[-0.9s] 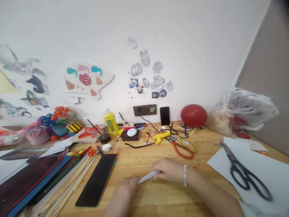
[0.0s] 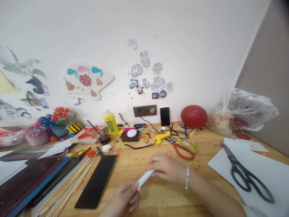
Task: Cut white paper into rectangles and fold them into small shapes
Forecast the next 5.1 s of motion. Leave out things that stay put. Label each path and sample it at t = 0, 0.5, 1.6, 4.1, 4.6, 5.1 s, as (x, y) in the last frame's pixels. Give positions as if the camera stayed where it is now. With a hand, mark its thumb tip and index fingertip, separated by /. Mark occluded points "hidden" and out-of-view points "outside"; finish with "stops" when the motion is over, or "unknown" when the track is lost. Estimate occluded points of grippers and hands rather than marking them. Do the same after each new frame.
small folded white paper strip: (145, 178) (144, 180) (145, 181) (161, 145) stops
large white paper sheet: (255, 176) (255, 176) (255, 176) outside outside outside
left hand: (139, 182)/(138, 194) (139, 181)/(141, 192) (142, 188)/(145, 192) unknown
right hand: (150, 176)/(146, 173) (148, 174)/(146, 176) (148, 178)/(147, 179) outside outside outside

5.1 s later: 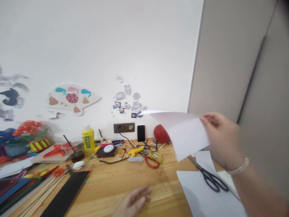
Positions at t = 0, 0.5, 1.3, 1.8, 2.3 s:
large white paper sheet: (183, 131) (135, 173) (144, 196) (144, 195) (142, 195)
left hand: (140, 195)/(147, 184) (123, 178)/(125, 171) outside/(136, 196) outside outside
right hand: (201, 119)/(201, 120) (161, 174)/(155, 173) (151, 187)/(153, 192) (148, 184)/(148, 184) (145, 186)/(150, 187)

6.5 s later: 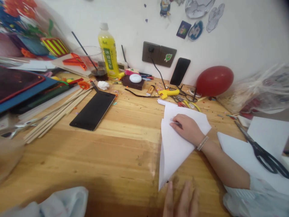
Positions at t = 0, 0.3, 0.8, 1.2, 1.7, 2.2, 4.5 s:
left hand: (197, 204)/(192, 199) (191, 199)/(191, 187) (191, 200)/(193, 188) (192, 202)/(192, 188) (192, 203)/(191, 189) (192, 203)/(191, 189) (192, 205)/(189, 196)
right hand: (172, 123)/(175, 126) (174, 123)/(175, 126) (167, 125)/(171, 127) (171, 123)/(170, 120) (171, 123)/(168, 117) (171, 123)/(168, 117) (170, 123)/(164, 120)

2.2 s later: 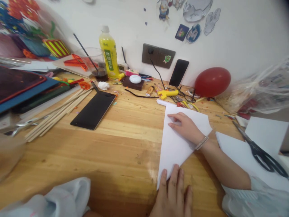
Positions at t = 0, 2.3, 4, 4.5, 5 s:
left hand: (191, 202)/(190, 187) (190, 203)/(188, 195) unknown

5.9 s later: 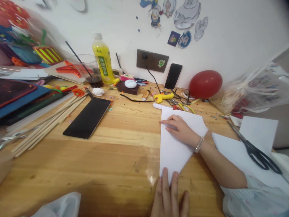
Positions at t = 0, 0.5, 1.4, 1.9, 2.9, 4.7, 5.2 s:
left hand: (184, 201)/(188, 189) (184, 202)/(188, 191) (182, 203)/(189, 191) (183, 206)/(187, 190) (184, 208)/(187, 191) (184, 205)/(184, 198) unknown
right hand: (167, 127)/(160, 123) (167, 127)/(160, 124) (162, 137)/(160, 124) stops

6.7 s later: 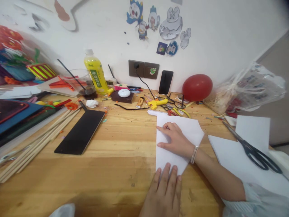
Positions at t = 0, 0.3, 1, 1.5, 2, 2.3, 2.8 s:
left hand: (177, 193)/(181, 177) (178, 193)/(181, 178) (178, 194)/(181, 177) (179, 196)/(182, 178) (180, 195)/(182, 177) (181, 194)/(182, 178) (181, 197)/(181, 178)
right hand: (159, 143)/(156, 127) (160, 133)/(156, 128) stops

